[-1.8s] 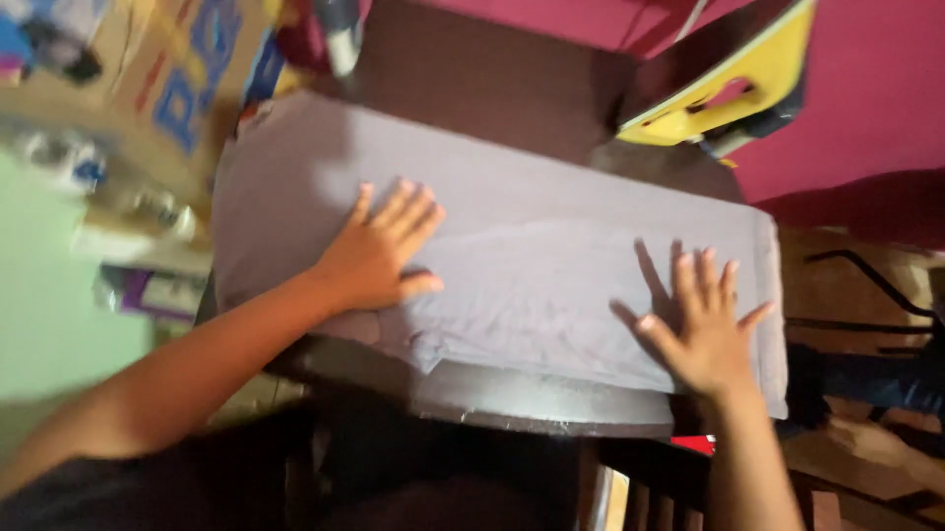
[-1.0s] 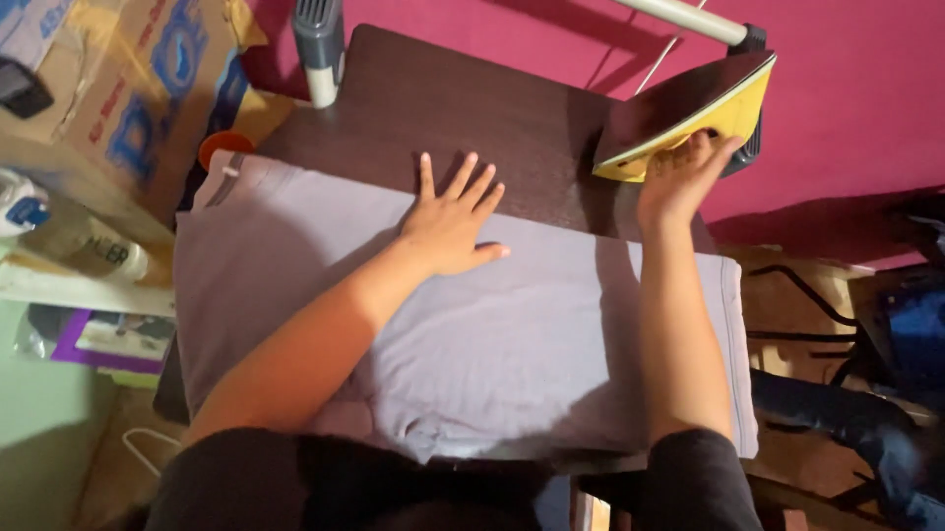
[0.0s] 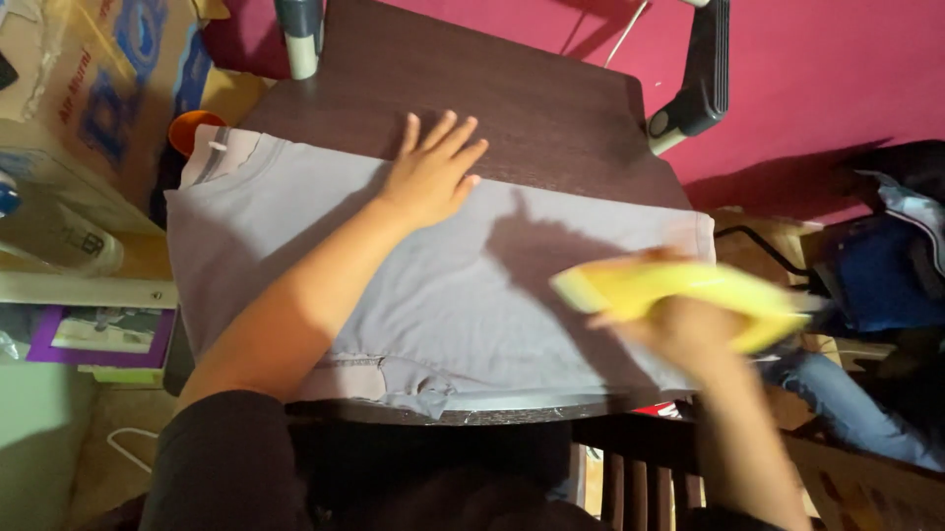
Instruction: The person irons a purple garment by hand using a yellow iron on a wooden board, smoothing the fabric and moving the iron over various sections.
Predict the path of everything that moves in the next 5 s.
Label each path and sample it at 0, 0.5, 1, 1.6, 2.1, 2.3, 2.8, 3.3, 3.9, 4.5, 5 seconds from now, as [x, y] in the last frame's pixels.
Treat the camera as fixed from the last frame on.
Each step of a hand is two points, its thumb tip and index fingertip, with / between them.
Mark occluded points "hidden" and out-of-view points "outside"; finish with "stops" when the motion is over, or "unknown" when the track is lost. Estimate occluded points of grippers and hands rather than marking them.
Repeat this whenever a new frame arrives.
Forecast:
yellow iron: [682, 295] [721, 250] [668, 326] [695, 286] [747, 243] [732, 251] [653, 212] [765, 308] [690, 344] [576, 329] [609, 270]
left hand: [476, 178]/[482, 140] [462, 172]/[453, 129] [459, 174]/[453, 134] [513, 276]/[524, 208] [513, 269]/[513, 198] [506, 249]/[507, 189] [458, 189]/[453, 142] [460, 189]/[451, 136] [444, 354]/[458, 285] [443, 376]/[444, 277] [448, 384]/[443, 281]
right hand: [663, 274]/[624, 257] [648, 221]/[681, 247] [603, 339]/[639, 298] [620, 288]/[663, 280] [682, 213]/[719, 233] [660, 239]/[699, 245] [589, 207]/[622, 208] [708, 273]/[730, 310] [634, 307]/[659, 331] [511, 347]/[534, 292] [559, 270]/[566, 241]

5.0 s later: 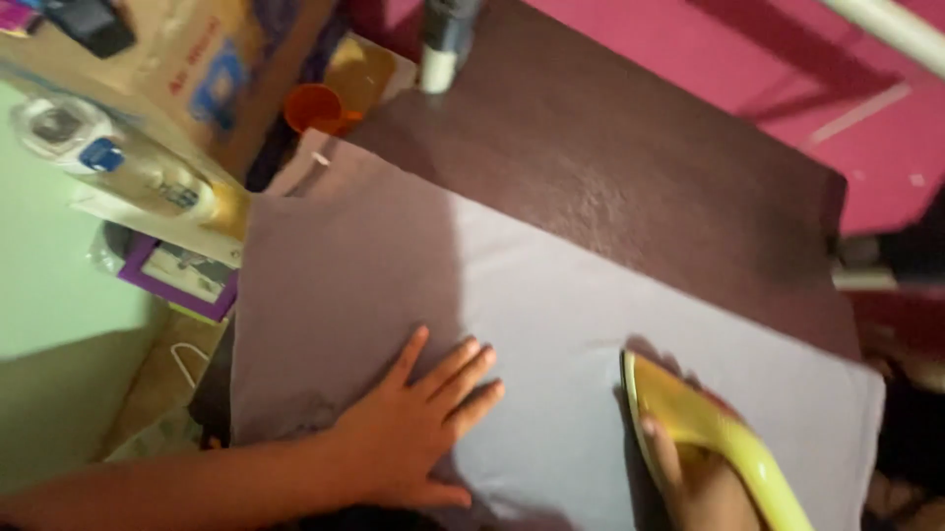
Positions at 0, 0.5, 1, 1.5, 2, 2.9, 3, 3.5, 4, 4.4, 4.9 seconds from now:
yellow iron: [709, 442] [696, 441] [708, 441] [697, 411] [785, 351] [625, 404] [624, 433] [622, 466] stops
purple garment: [532, 376] [532, 376] [532, 376] [532, 376] [532, 376] [532, 376] [532, 376] [532, 376] [527, 329] [621, 360] [615, 371]
left hand: [464, 509]/[499, 387] [472, 423]/[497, 388] [465, 449]/[495, 373] [440, 422]/[475, 364] [417, 420]/[452, 367] [439, 409]/[448, 323] [447, 414]/[464, 338] [423, 403]/[449, 331] [437, 409]/[462, 344] [541, 433]/[562, 361] [490, 424]/[527, 349]
right hand: [644, 424]/[664, 383] [614, 432]/[702, 384] [621, 425]/[669, 386] [621, 419]/[667, 361] [728, 328]/[764, 313] [548, 410]/[621, 348] [542, 432]/[623, 366] [895, 464]/outside [827, 415]/[844, 433] outside outside

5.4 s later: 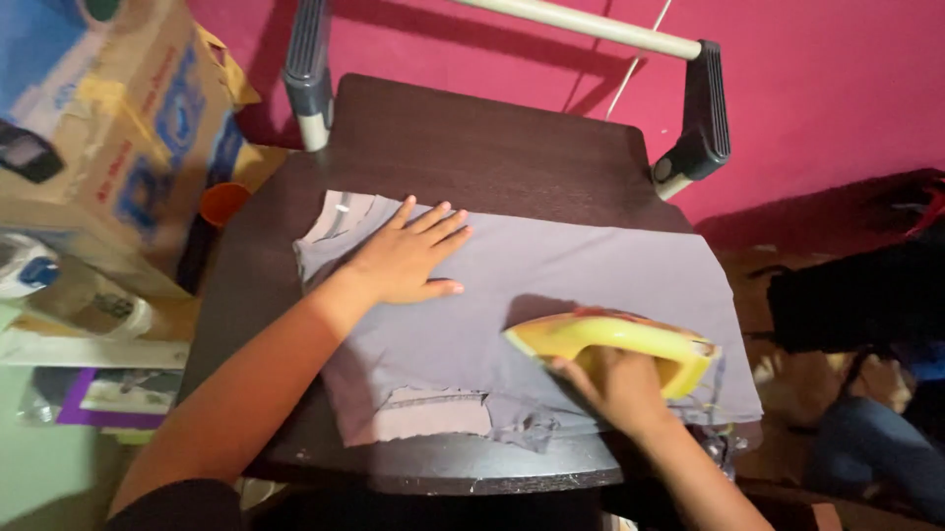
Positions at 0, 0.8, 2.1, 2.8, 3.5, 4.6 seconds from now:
yellow iron: [613, 347] [674, 264] [666, 272] [653, 258] [615, 263] [474, 221]
left hand: [459, 293]/[467, 234] [371, 219]/[364, 172] [356, 218]/[370, 199] [377, 231]/[374, 188] [365, 232]/[387, 209] [372, 237]/[371, 198]
right hand: [551, 364]/[585, 315] [612, 240]/[647, 250] [598, 234]/[636, 242] [586, 236]/[636, 243] [552, 250]/[602, 251] [409, 234]/[459, 231]

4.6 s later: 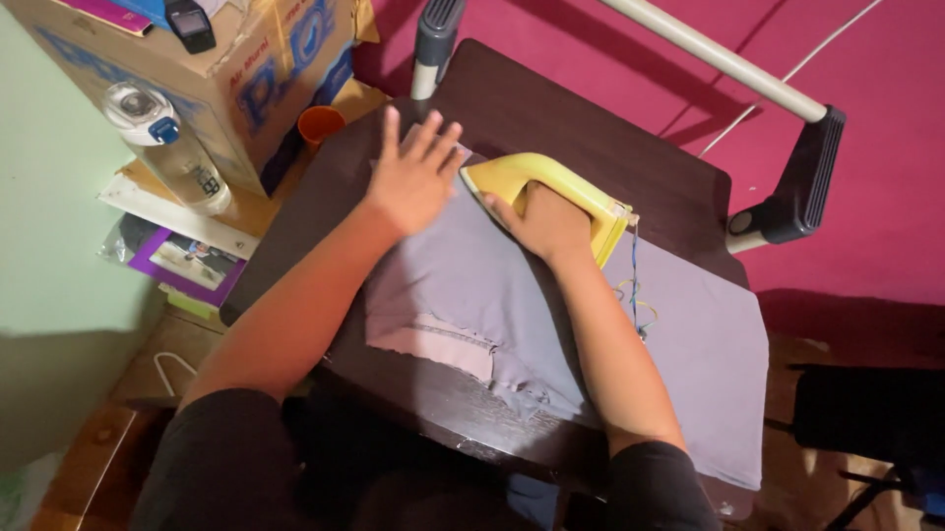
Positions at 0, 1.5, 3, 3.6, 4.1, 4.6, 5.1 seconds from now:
yellow iron: [549, 199] [616, 264] [519, 228] [496, 262] [471, 219] [470, 197] [479, 206]
left hand: [448, 188]/[458, 153] [466, 189]/[468, 149] [416, 240]/[426, 188] [373, 391]/[389, 318] [363, 389]/[384, 314] [355, 389]/[379, 313] [357, 381]/[371, 305]
right hand: [485, 194]/[529, 207] [558, 231]/[593, 257] [452, 227]/[497, 235] [428, 292]/[451, 236] [407, 256]/[434, 203] [395, 226]/[446, 200] [416, 237]/[443, 193]

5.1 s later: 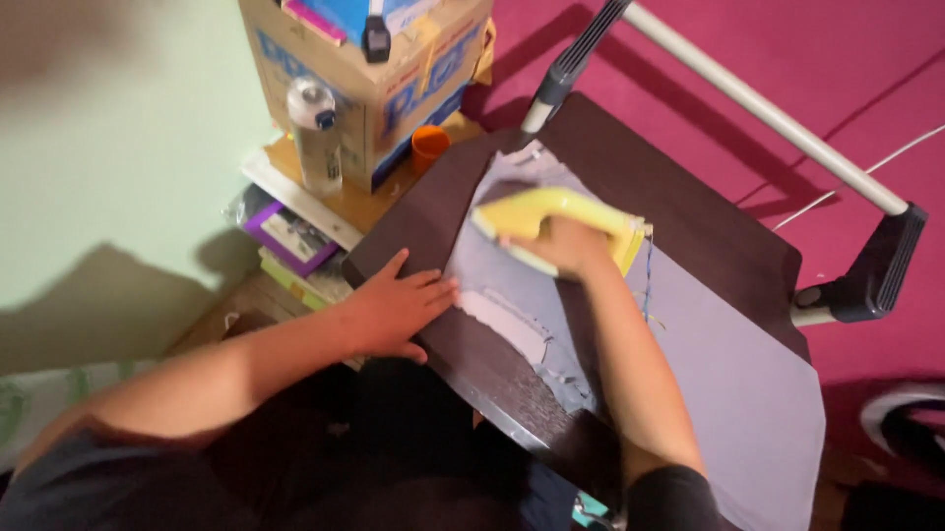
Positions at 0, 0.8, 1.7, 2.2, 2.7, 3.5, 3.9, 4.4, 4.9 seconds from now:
yellow iron: [564, 226] [578, 255] [602, 254] [744, 433] [638, 363] [571, 317] [720, 452] [506, 244] [522, 216]
left hand: [423, 357]/[450, 293] [460, 354]/[471, 300] [445, 342]/[465, 296] [451, 339]/[473, 289] [442, 337]/[457, 281] [412, 324]/[430, 269] [401, 331]/[427, 275] [392, 339]/[417, 280] [391, 327]/[418, 284]
right hand: [506, 240]/[532, 210] [516, 276]/[535, 233] [544, 270]/[553, 217] [660, 368]/[699, 393] [561, 338]/[610, 313] [511, 301]/[564, 264] [643, 385]/[699, 409] [442, 257]/[476, 221] [454, 219]/[505, 192]

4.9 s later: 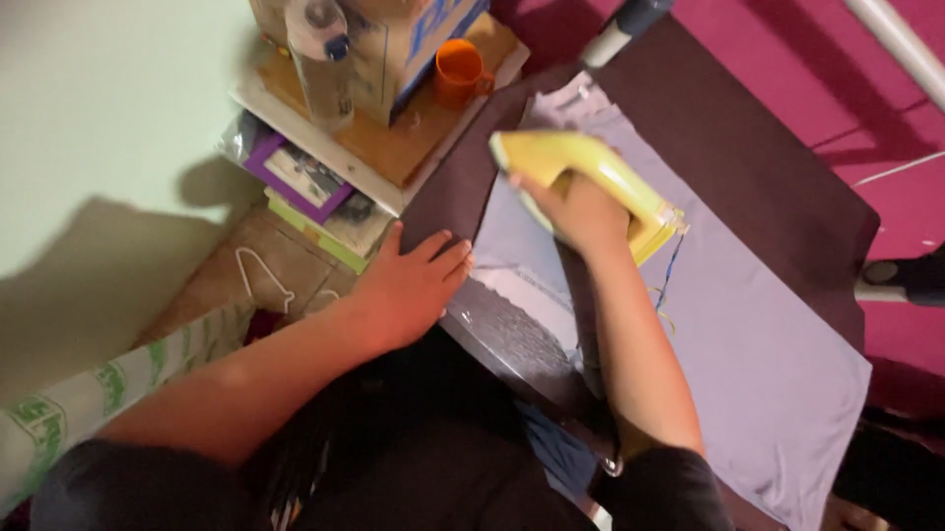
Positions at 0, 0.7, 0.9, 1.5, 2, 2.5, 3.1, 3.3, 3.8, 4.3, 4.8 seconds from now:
yellow iron: [586, 184] [577, 197] [594, 198] [602, 159] [634, 274] [793, 340] [818, 437] [820, 431] [828, 404] [744, 353] [757, 304]
purple garment: [657, 288] [657, 288] [657, 288] [657, 288] [675, 320] [667, 320] [651, 321] [642, 295] [628, 289] stops
left hand: [436, 309]/[464, 261] [509, 351]/[533, 280] [491, 388]/[520, 310] [474, 372]/[521, 305] [488, 412]/[505, 375] [485, 369]/[499, 275] [602, 259]/[600, 180] [596, 209]/[596, 132] [637, 189]/[647, 135] [622, 225]/[649, 187] [617, 249]/[661, 201]
right hand: [507, 189]/[563, 150] [497, 219]/[530, 169] [514, 213]/[551, 167] [526, 169]/[564, 135] [561, 303]/[575, 241] [710, 323]/[738, 295] [751, 384]/[788, 359] [750, 381]/[797, 362] [767, 349]/[798, 357] [683, 327]/[722, 305] [701, 276]/[729, 275]

